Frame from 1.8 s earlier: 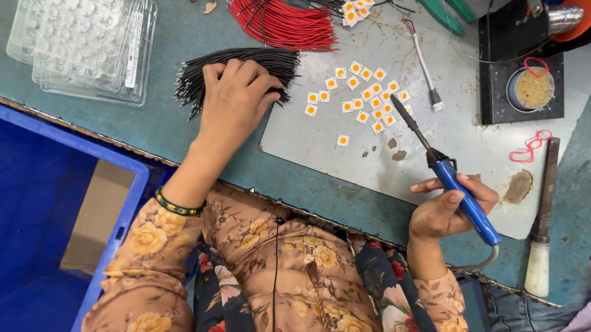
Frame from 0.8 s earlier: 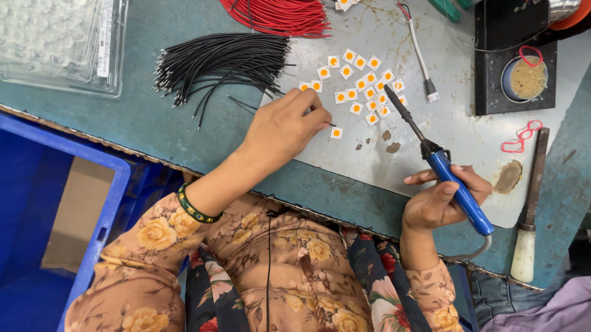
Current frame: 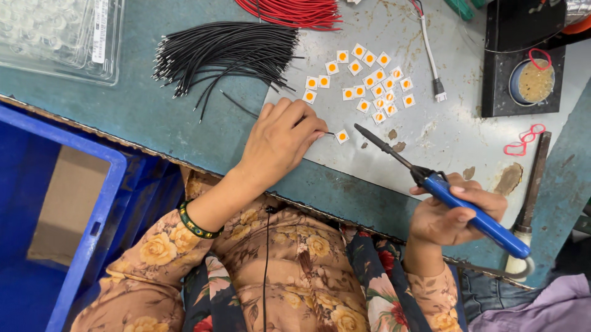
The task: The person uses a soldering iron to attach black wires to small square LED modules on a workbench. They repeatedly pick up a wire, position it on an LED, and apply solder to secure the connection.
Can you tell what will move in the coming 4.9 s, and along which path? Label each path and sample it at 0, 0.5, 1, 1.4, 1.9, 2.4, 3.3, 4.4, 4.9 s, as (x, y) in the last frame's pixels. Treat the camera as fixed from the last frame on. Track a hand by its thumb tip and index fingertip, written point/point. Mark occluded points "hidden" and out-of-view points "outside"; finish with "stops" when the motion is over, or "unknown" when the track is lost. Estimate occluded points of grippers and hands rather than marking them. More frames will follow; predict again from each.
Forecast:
blue soldering iron: (440, 188) (426, 192) (414, 191) (410, 191) (401, 191) (391, 196) (438, 199) (485, 170) (472, 164)
black wire: (275, 123) (277, 113) (276, 112) (277, 113) (278, 114) (278, 115) (279, 111) outside hidden
square LED module: (343, 136) (343, 136) (343, 136) (343, 136) (343, 136) (343, 136) (339, 139) outside outside
left hand: (321, 135)/(321, 129) (318, 132)/(320, 128) (319, 132)/(321, 130) (319, 132)/(320, 130) (321, 132)/(322, 130) (316, 132)/(320, 129) (320, 135)/(322, 131) outside (289, 55)/(286, 43)
right hand: (468, 210)/(471, 191) (451, 216)/(455, 195) (433, 217)/(440, 193) (426, 214)/(435, 192) (411, 200)/(424, 191) (404, 206)/(418, 196) (458, 220)/(470, 203) (507, 200)/(500, 183) (496, 190)/(492, 175)

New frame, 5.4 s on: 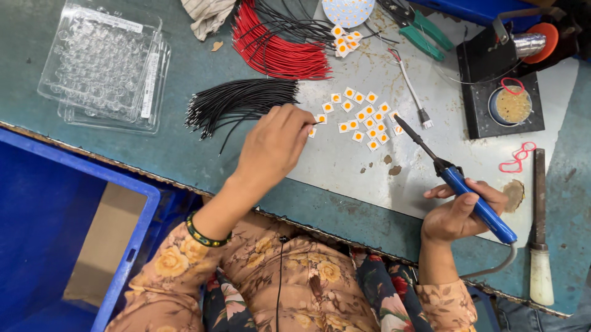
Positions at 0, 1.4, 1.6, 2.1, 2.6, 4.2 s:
blue soldering iron: (452, 177) (453, 177) (452, 177) (448, 176) (447, 178) (395, 204)
black wire: (270, 118) (280, 120) (285, 118) (271, 138) (283, 148) (261, 173)
square LED module: (311, 132) (311, 132) (311, 132) (311, 132) (320, 162) (315, 169)
square LED module: (311, 132) (311, 132) (311, 132) (311, 132) (327, 156) (320, 161)
square LED module: (321, 119) (321, 119) (326, 121) (330, 165) stops
left hand: (307, 127)/(307, 120) (319, 131)/(320, 125) (320, 125)/(324, 117) (307, 150)/(308, 143) (321, 159)/(324, 152) (303, 176)/(299, 171)
right hand: (473, 196)/(473, 185) (477, 193)/(477, 181) (476, 193)/(474, 182) (469, 196)/(469, 184) (470, 194)/(469, 183) (416, 227)/(424, 208)

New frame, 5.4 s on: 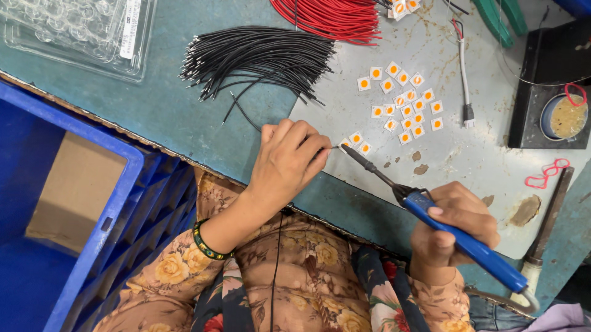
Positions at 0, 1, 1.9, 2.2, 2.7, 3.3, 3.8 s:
blue soldering iron: (426, 208) (417, 208) (442, 213) (489, 186) (541, 181) (557, 188) (536, 174)
black wire: hidden (277, 142) (277, 142) (277, 145) (309, 25) outside hidden
square LED module: (344, 145) (344, 145) (344, 145) (344, 149) (406, 62) (427, 14) (417, 11)
right hand: (445, 237)/(450, 212) (432, 229)/(438, 208) (468, 247)/(480, 221) (531, 221)/(520, 199) (589, 228)/(556, 197) outside/(569, 199) (581, 215)/(549, 187)

